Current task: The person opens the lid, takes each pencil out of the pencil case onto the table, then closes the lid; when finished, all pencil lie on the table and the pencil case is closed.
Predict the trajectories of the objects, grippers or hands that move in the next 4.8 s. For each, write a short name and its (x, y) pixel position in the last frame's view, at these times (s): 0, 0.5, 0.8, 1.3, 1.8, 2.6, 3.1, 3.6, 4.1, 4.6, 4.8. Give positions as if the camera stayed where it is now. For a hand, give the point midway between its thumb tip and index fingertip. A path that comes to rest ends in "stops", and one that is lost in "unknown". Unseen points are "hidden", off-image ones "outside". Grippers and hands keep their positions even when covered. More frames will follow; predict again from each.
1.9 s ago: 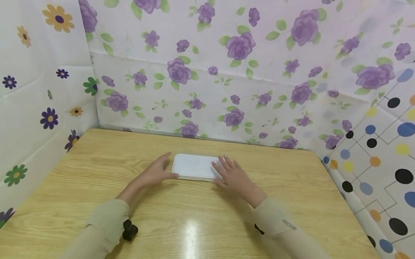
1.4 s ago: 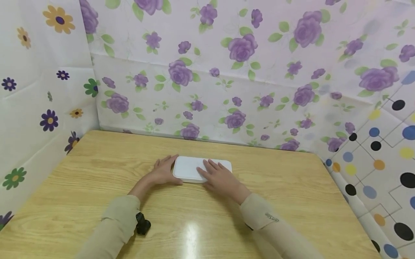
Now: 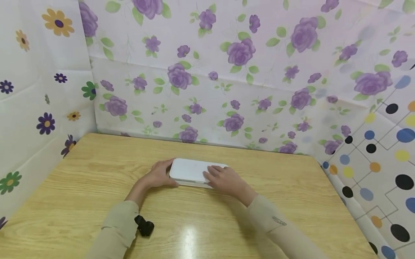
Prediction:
white pencil case lid: (199, 170) (199, 167) (199, 163) (201, 154) stops
right hand: (204, 176) (213, 172) (215, 166) (218, 150) (226, 147) (225, 148) (224, 153) (224, 153) (222, 156) (201, 169) (199, 171)

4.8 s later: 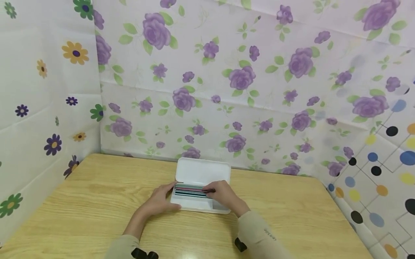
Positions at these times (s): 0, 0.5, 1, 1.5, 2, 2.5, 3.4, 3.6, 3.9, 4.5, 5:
dark green pencil: hidden hidden (197, 189) (197, 188) (204, 179) (226, 161) (248, 188) stops
right hand: (202, 191) (201, 191) (201, 191) (201, 189) (205, 181) (224, 164) (244, 185) (244, 186) stops

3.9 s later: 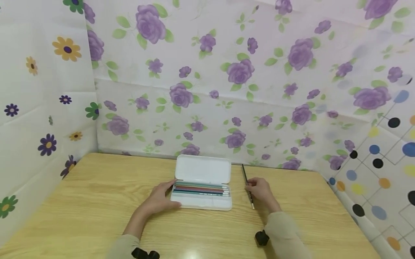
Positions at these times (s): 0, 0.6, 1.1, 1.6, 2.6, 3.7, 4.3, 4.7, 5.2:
red pencil: (201, 189) (201, 189) (201, 189) (201, 189) (201, 189) (200, 188) (201, 187) (205, 179) (220, 170)
right hand: (243, 184) (242, 184) (243, 184) (245, 181) (208, 180) (201, 189) (201, 187) (203, 181) (217, 172)

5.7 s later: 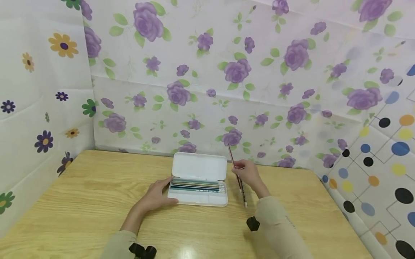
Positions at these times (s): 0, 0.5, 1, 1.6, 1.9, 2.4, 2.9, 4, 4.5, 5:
red pencil: (235, 169) (249, 179) (251, 185) (248, 184) stops
dark blue pencil: hidden hidden hidden hidden hidden hidden hidden (198, 180) (205, 167) (222, 165)
right hand: (229, 166) (242, 175) (245, 183) (244, 182) (246, 177) (222, 172) (203, 181) (199, 182) (205, 173) (220, 169)

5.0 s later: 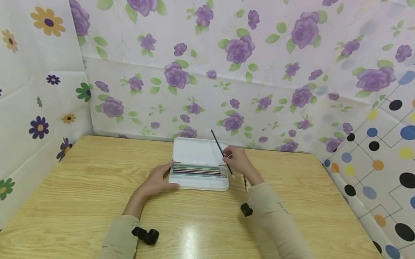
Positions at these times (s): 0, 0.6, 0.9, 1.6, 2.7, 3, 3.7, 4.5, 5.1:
dark blue pencil: (222, 154) (244, 157) (251, 162) (254, 170) (248, 170) stops
right hand: (221, 155) (240, 157) (247, 161) (250, 168) (242, 161) (228, 161) (203, 171) (201, 174) (202, 171)

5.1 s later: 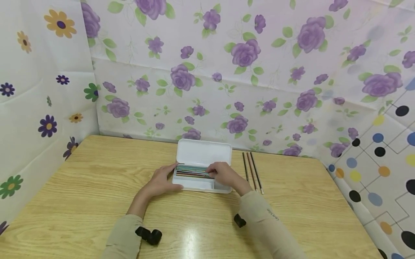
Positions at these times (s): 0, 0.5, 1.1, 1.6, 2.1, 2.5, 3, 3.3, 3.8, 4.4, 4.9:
light teal pencil: (202, 170) (209, 161) (235, 162) (254, 164) (263, 171) (261, 173) (261, 172) (261, 173) (262, 174) (260, 170) (260, 170)
right hand: (206, 172) (212, 166) (233, 164) (251, 164) (259, 170) (257, 172) (257, 172) (258, 173) (259, 172) (236, 169) (216, 169)

